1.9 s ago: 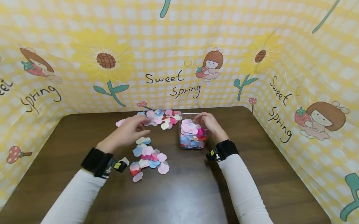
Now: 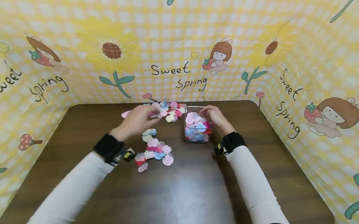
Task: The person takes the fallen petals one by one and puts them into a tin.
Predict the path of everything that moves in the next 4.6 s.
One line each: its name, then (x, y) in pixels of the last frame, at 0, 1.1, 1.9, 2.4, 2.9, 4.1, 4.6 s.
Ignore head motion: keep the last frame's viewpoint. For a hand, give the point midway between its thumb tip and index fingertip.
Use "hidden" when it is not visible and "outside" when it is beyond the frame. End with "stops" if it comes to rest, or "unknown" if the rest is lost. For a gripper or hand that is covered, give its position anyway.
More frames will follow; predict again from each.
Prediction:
cream and pale blue petal: (149, 154) (149, 154) (149, 154) (149, 152) (157, 126) hidden hidden
sky blue petal: (159, 156) (159, 156) (159, 156) (159, 156) (159, 156) (159, 156) (158, 146)
left hand: (155, 118) (166, 115) (154, 121) (147, 149) (154, 122) (157, 123) (154, 147)

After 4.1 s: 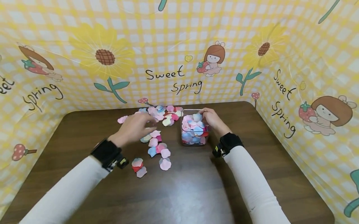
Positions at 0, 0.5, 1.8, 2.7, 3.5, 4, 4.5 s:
hot pink petal: (161, 147) (161, 147) hidden (157, 150) (134, 154) (146, 133) (190, 121)
left hand: (152, 127) (151, 151) (180, 114) (154, 152) (133, 154) (145, 135) (190, 119)

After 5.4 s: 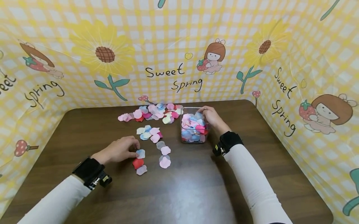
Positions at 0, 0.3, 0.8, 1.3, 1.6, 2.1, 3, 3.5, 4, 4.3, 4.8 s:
gray-blue petal: (141, 154) (142, 153) (181, 120) hidden hidden hidden hidden hidden hidden hidden hidden
red petal: (138, 163) (138, 163) (138, 163) (138, 163) (138, 163) (139, 160) (175, 112) (189, 119) stops
pale lilac petal: (141, 170) (141, 170) (141, 170) (141, 170) (141, 170) (141, 170) (141, 170) (141, 170) (146, 158) (149, 151) (188, 114)
left hand: (135, 152) (136, 149) (172, 117) (168, 117) (137, 152) (137, 162) (173, 114) (159, 120) (141, 157) (144, 149) (178, 115)

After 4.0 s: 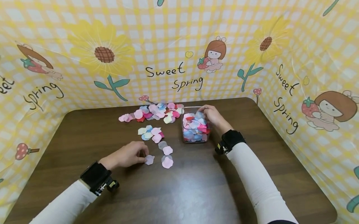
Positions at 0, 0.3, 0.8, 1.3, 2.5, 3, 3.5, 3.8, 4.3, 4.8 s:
pale lilac petal: (149, 160) (152, 153) (192, 115) hidden hidden hidden hidden hidden hidden hidden
cream petal: (142, 131) (142, 131) (142, 131) (142, 131) (137, 129) (186, 111) hidden hidden hidden hidden
pink and white petal: (123, 118) (123, 118) (123, 118) (123, 118) (123, 118) (123, 118) (126, 120) (128, 121) (131, 122) (145, 126)
left hand: (143, 158) (146, 149) (179, 115) (158, 112) (135, 129) (183, 112) (162, 108) (132, 114) (128, 122) (142, 127)

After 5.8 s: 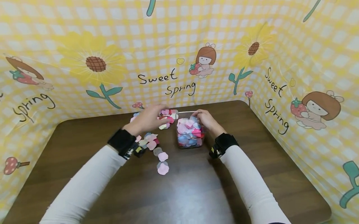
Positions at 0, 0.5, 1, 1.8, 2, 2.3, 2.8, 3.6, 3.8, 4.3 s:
pale pink petal: (138, 139) (136, 139) (135, 142) (142, 131) (164, 120) (185, 120) hidden hidden hidden hidden
left hand: (164, 115) (133, 137) (131, 142) (140, 130) (160, 123) (177, 116) (142, 128) (138, 145) (137, 142) (138, 141)

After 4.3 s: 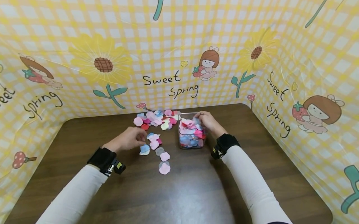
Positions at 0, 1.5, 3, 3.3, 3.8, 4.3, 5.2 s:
left hand: (141, 141) (170, 116) (179, 125) (163, 124) (145, 137) (146, 128) (153, 128)

